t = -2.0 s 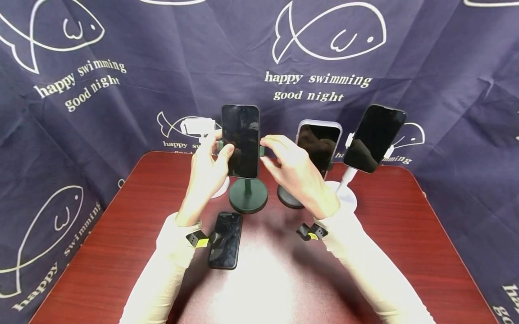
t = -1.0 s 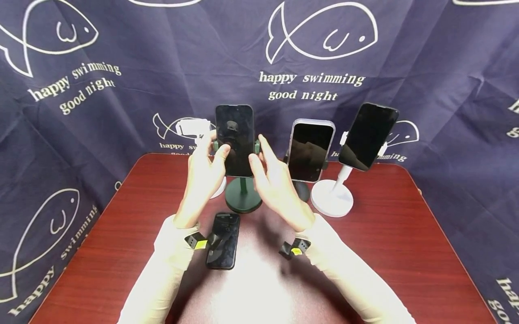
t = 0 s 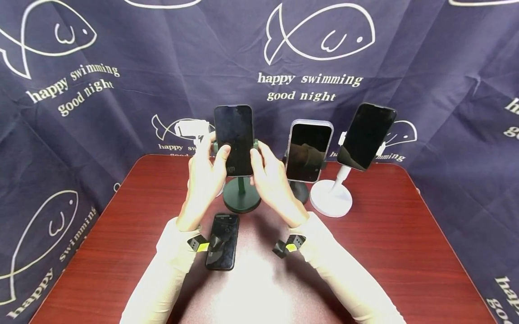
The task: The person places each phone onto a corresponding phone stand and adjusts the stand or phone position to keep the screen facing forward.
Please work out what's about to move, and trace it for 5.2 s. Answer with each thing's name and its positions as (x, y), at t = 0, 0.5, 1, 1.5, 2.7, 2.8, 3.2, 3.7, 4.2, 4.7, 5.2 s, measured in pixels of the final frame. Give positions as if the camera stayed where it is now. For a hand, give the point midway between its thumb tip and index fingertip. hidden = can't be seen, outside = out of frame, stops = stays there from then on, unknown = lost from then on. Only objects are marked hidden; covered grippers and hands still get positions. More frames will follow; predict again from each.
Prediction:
white phone stand: (197, 140) (197, 140) (197, 140) (197, 140) (197, 140) (197, 140) (197, 140) (197, 140) (203, 159) (197, 165) (193, 170)
left hand: (230, 139) (230, 139) (232, 137) (235, 137) (219, 174) (214, 173) (197, 159) (184, 124) (187, 121) (181, 130) (174, 137)
right hand: (256, 145) (254, 147) (255, 146) (257, 145) (240, 192) (237, 194) (223, 197) (219, 198) (219, 200) (215, 204) (215, 209)

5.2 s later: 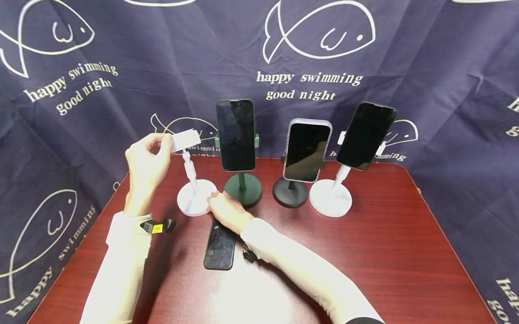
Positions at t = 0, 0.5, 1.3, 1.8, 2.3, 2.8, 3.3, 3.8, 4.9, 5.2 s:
left hand: (172, 137) (166, 144) (158, 162) (181, 195) (207, 205) (228, 203) (230, 205) (232, 218) stops
right hand: (213, 209) (214, 216) (214, 224) (221, 240) (236, 239) (242, 247) (236, 260) (230, 262) stops

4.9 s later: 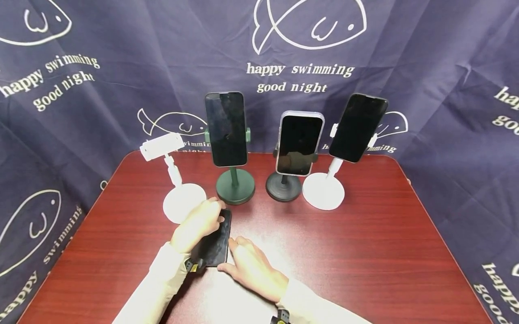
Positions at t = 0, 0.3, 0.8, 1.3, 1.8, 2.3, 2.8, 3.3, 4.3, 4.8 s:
black smartphone: (216, 238) (214, 240) (213, 242) (221, 239) (230, 217) (236, 208) (241, 201) (232, 191) (201, 177) (172, 167)
left hand: (228, 216) (226, 216) (224, 217) (229, 215) (236, 198) (241, 201) (240, 207) (232, 200) (184, 170) (141, 155)
right hand: (226, 259) (226, 261) (229, 267) (228, 244) (240, 224) (246, 214) (253, 211) (250, 213) (220, 204) (189, 188)

